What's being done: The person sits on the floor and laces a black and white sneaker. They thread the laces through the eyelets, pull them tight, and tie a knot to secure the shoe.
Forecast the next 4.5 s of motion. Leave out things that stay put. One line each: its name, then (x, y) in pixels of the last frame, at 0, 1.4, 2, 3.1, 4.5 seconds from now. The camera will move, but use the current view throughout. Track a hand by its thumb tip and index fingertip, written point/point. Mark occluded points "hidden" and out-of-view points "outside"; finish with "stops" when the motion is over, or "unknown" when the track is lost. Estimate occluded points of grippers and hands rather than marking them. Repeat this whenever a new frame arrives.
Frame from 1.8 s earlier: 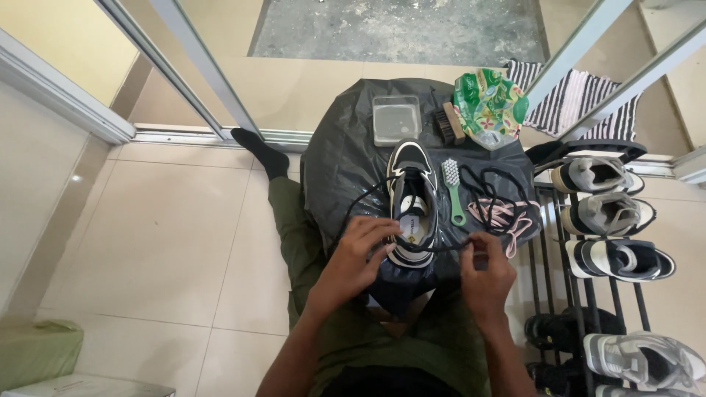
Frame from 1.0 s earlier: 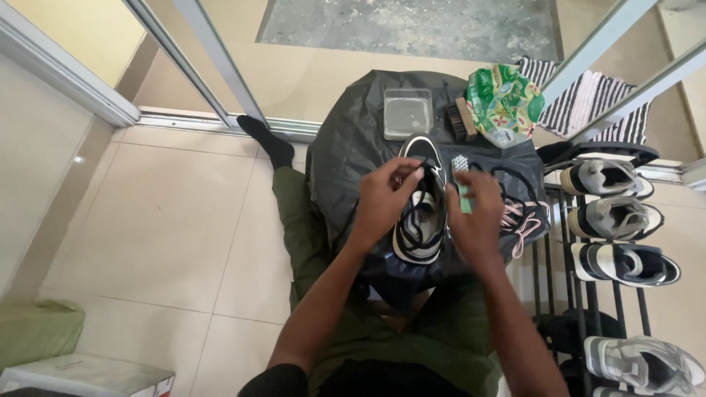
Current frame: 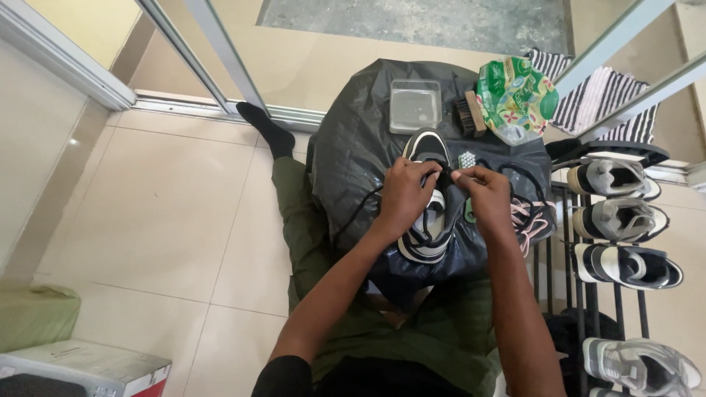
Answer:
black shoelace: (435, 181) (437, 178) (438, 179) (438, 178) (466, 171)
left hand: (437, 177)/(440, 170) (436, 176)/(440, 170) (440, 175)/(436, 171) (417, 179)/(409, 186) (411, 183)/(408, 177)
right hand: (454, 177)/(453, 175) (449, 176)/(447, 170) (447, 169)/(447, 164) (462, 176)/(457, 176) (552, 181)/(550, 168)

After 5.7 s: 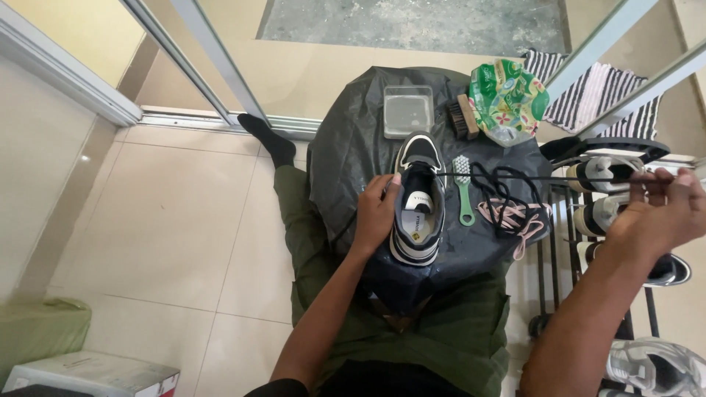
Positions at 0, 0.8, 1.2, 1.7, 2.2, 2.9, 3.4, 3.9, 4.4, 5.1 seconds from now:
black shoelace: (496, 176) (451, 174) (446, 174) (416, 175) (414, 176) (444, 176) (449, 180) (448, 178) (414, 175) (405, 176)
right hand: (683, 184)/(685, 172) (510, 169)/(526, 154) (458, 166)/(457, 158) (417, 179)/(415, 176) (414, 181)/(413, 177) (443, 160)/(443, 154) (465, 167)/(464, 159) (449, 169)/(451, 162) (414, 178)/(414, 175) (413, 190)/(412, 170)

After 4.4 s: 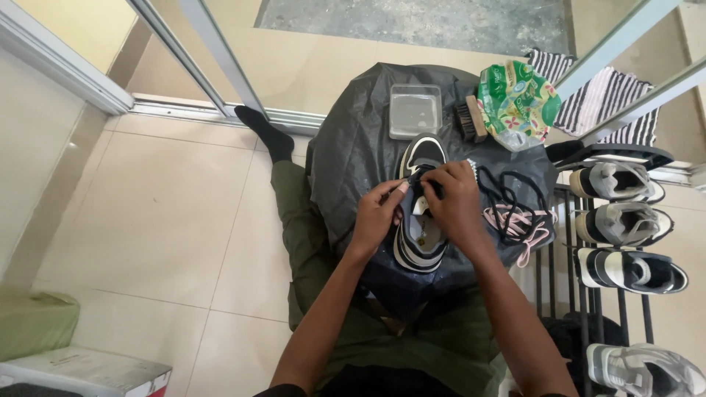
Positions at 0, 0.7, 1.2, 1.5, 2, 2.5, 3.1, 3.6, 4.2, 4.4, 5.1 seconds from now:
black shoelace: (419, 176) (410, 177) (390, 183) (354, 200) (380, 197) (378, 200) (376, 195) (369, 154) (433, 174) (437, 175) (437, 178)
left hand: (403, 188)/(405, 181) (401, 176)/(403, 177) (342, 175)/(346, 175) (239, 233)/(223, 232) (275, 315)/(277, 306) (337, 259)/(329, 246) (302, 233)/(307, 225) (223, 96)/(217, 77) (443, 163)/(450, 159) (431, 179)/(436, 173) (439, 184)/(439, 175)
right hand: (424, 182)/(424, 180) (421, 194)/(422, 175) (446, 194)/(452, 168) (449, 198)/(454, 170) (451, 198)/(450, 169) (442, 193)/(443, 175) (438, 190)/(444, 177) (445, 185)/(443, 181) (447, 182)/(445, 176) stops

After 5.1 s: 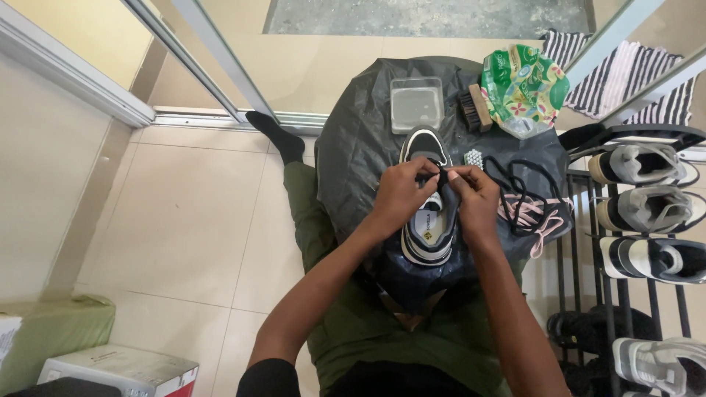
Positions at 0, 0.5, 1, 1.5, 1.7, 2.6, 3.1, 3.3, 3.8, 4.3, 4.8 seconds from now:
black shoelace: (434, 175) (435, 176) (439, 176) (429, 174) (451, 180) (521, 201) (520, 199) (523, 202) (512, 201) (429, 182) (425, 179)
left hand: (438, 181)/(437, 172) (436, 181)/(440, 173) (436, 185)/(440, 178) (415, 199)/(400, 170) (410, 200)/(400, 178) (411, 208)/(404, 185) (410, 204)/(408, 192) (408, 202)/(406, 191) (403, 200)/(404, 191) (405, 195)/(408, 188) (411, 198)/(409, 187)
right hand: (450, 177)/(446, 171) (450, 177)/(445, 172) (449, 184)/(446, 177) (472, 177)/(471, 178) (512, 181)/(513, 181) outside outside outside (695, 208)/(703, 214) (432, 193)/(431, 189) (421, 189)/(420, 189)

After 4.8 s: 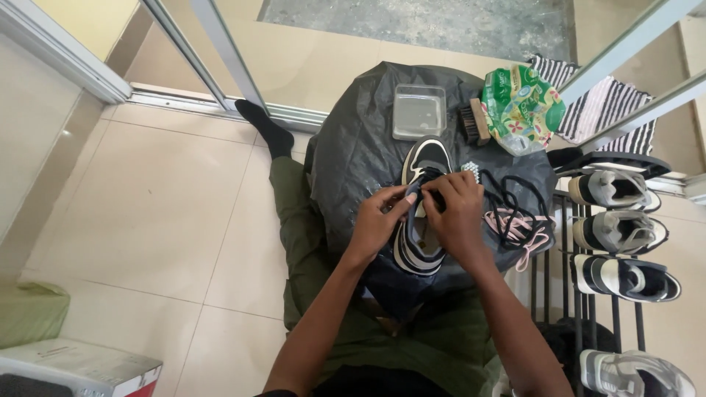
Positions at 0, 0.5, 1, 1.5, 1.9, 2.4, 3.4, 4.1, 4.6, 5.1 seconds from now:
black shoelace: (425, 181) (424, 181) (421, 183) (415, 185) (369, 187) (404, 195) (359, 189) (435, 184) stops
left hand: (413, 197)/(411, 187) (410, 193)/(412, 188) (414, 189)/(415, 188) (392, 184)/(398, 190) (268, 182)/(257, 184) (344, 306)/(345, 305) (281, 201)/(278, 189) (431, 189)/(438, 181) (440, 199)/(444, 194) (441, 200)/(443, 196)
right hand: (424, 189)/(423, 190) (425, 192)/(422, 191) (424, 193)/(426, 184) (442, 207)/(449, 178) (450, 206)/(470, 182) (448, 203)/(466, 181) (441, 202)/(451, 197) (458, 203)/(453, 201) stops

